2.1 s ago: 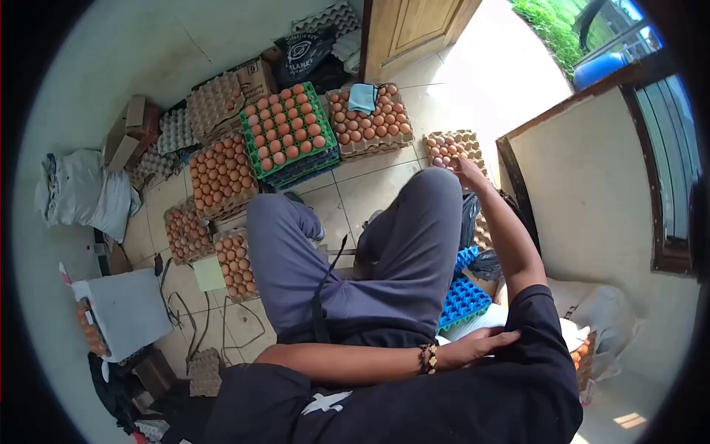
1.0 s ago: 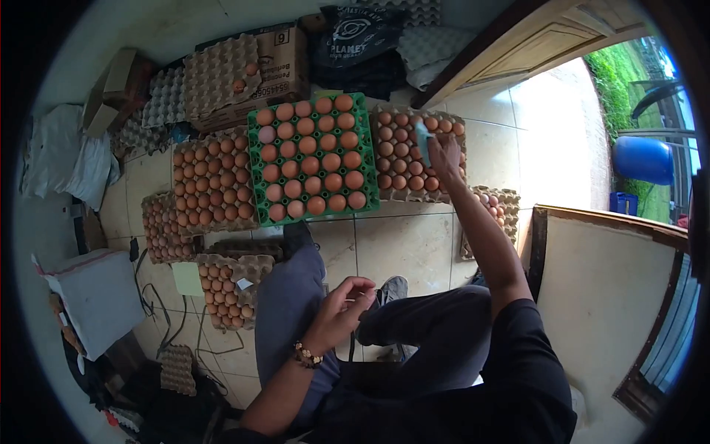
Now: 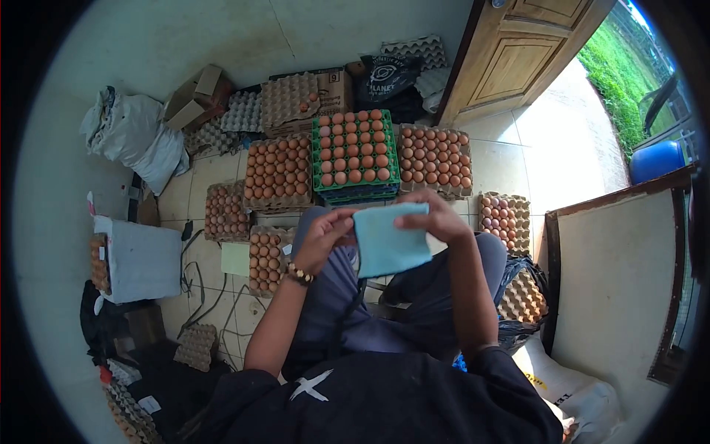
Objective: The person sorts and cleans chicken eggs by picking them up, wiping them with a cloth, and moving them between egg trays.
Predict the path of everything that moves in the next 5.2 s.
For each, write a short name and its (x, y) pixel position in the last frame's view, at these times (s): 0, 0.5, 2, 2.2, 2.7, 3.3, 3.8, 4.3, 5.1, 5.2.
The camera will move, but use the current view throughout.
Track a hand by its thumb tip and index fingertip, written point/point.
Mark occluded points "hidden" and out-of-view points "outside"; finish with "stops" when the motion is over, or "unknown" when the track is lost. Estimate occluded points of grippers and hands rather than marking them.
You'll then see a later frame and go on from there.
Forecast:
light blue cloth: (392, 239) (415, 194) (393, 245) (388, 248) (384, 249) (386, 257) (387, 261) (388, 256) (396, 252) (392, 249)
brown egg: (355, 175) (354, 175) (380, 222) (372, 216) (376, 222) (373, 227) (377, 228) (379, 227) (378, 218) (376, 221)
left hand: (350, 219)/(359, 215) (361, 186)/(357, 167) (383, 237)/(387, 211) (377, 227)/(372, 203) (377, 237)/(374, 214) (372, 230)/(367, 211) (377, 233)/(372, 211) (380, 233)/(377, 213) (385, 231)/(375, 208) (388, 232)/(377, 211)
right hand: (395, 223)/(398, 221) (409, 201)/(413, 199) (387, 201)/(378, 206) (378, 211)/(372, 216) (379, 207)/(372, 212) (372, 216)/(363, 222) (375, 217)/(371, 223) (379, 210)/(369, 214) (380, 207)/(371, 215) (379, 204)/(370, 211)

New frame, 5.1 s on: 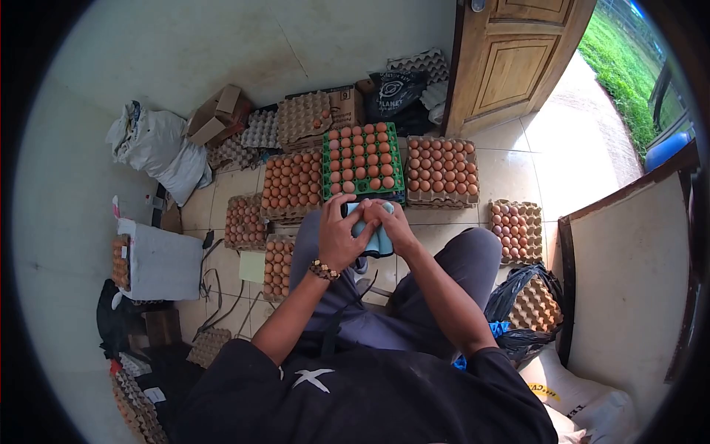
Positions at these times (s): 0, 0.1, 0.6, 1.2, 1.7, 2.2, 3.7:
light blue cloth: (376, 236) (374, 236) (374, 242) (388, 233) (433, 195) (469, 171) (400, 195)
brown egg: (372, 215) (371, 218) (374, 220) (359, 198) (414, 167) (469, 156) hidden
left hand: (374, 224)/(365, 204) (377, 225)/(368, 206) (379, 233)/(371, 206) (339, 192)/(364, 195) (390, 163)/(400, 168) (371, 174)/(367, 170) (336, 186)/(328, 186)
right hand: (371, 203)/(364, 211) (371, 201)/(364, 209) (378, 200)/(372, 205) (372, 203)/(376, 187) (421, 167)/(420, 161) (466, 154)/(476, 152) (405, 188)/(402, 176)

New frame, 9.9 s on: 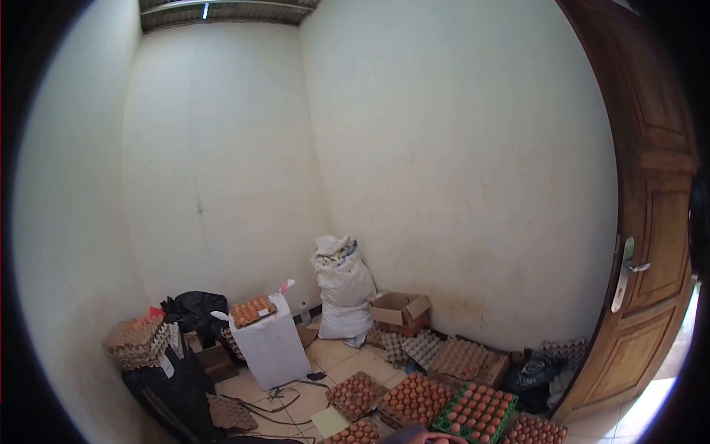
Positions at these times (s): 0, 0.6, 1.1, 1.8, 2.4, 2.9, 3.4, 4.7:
pale brown egg: hidden (475, 436) outside outside outside outside stops
left hand: (438, 441)/(437, 434) (441, 440)/(443, 441) (427, 443)/(433, 432) (427, 434)/(429, 426) (421, 428)/(419, 421) (424, 428)/(422, 421) (423, 428)/(423, 422) (464, 427)/(469, 417)
right hand: outside/(446, 443) (470, 439)/(480, 433) outside outside outside outside outside outside

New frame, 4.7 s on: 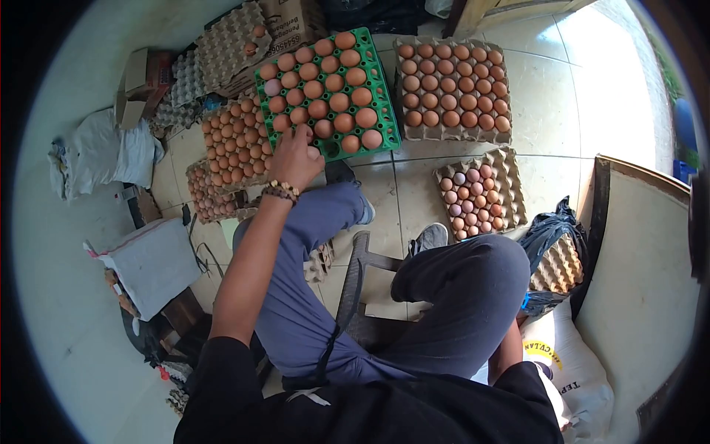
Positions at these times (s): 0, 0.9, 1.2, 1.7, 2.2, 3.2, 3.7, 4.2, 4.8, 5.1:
light blue cloth: hidden (307, 332) (318, 341) (329, 333) (324, 357) (327, 339) (331, 338) (323, 354) (319, 344) (320, 341)
light brown egg: (302, 133) (276, 306) (301, 298) (322, 305) (312, 320) (321, 310) (283, 322) (279, 304) (275, 291) (273, 286)
left hand: (320, 157)/(309, 137) (283, 353)/(253, 335) (310, 349)/(285, 335) (322, 357)/(314, 354) (304, 370)/(286, 354) (325, 363)/(301, 341) (295, 373)/(271, 341) (279, 324)/(277, 318) (267, 313)/(272, 297) (273, 320)/(261, 280)
right hand: (488, 239)/(485, 240) (308, 336)/(290, 291) (292, 328)/(292, 310) (320, 305)/(311, 307) (307, 334)/(298, 336) (310, 314)/(306, 303) (303, 318)/(307, 304) (293, 355)/(275, 334) (292, 344)/(280, 314) (292, 343)/(285, 309)

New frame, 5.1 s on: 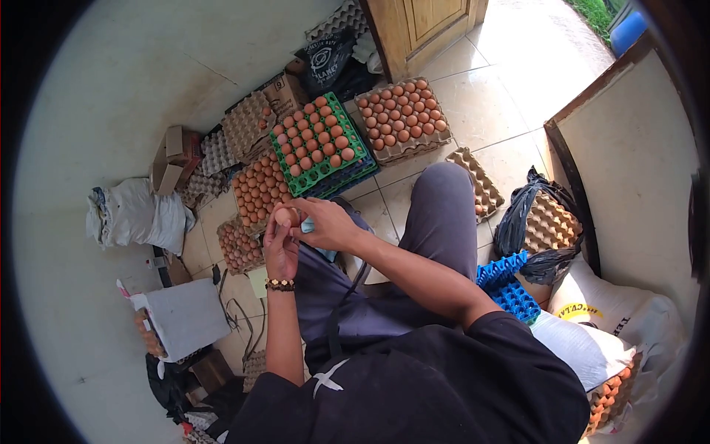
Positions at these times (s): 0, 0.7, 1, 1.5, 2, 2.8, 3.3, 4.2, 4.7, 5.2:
light blue cloth: (316, 235) (318, 243) (323, 225) (326, 219) (416, 151) (453, 177) (461, 183) (447, 156) (360, 146) (351, 150)
light brown egg: (287, 218) (292, 215) (307, 193) (310, 187) (420, 101) (456, 156) (463, 168) hidden hidden hidden
left hand: (285, 221)/(280, 204) (274, 216)/(275, 213) outside/(193, 426) outside outside (313, 206)/(309, 193) (302, 230)/(302, 220) (296, 228)/(298, 219) stops
right hand: (296, 233)/(292, 205) (288, 225)/(298, 213) (308, 191)/(310, 200) (310, 186)/(314, 196) (438, 106)/(417, 90) (453, 222)/(461, 226) (460, 170)/(470, 166) (444, 148)/(448, 142) (349, 157)/(340, 147) (351, 152)/(342, 145)

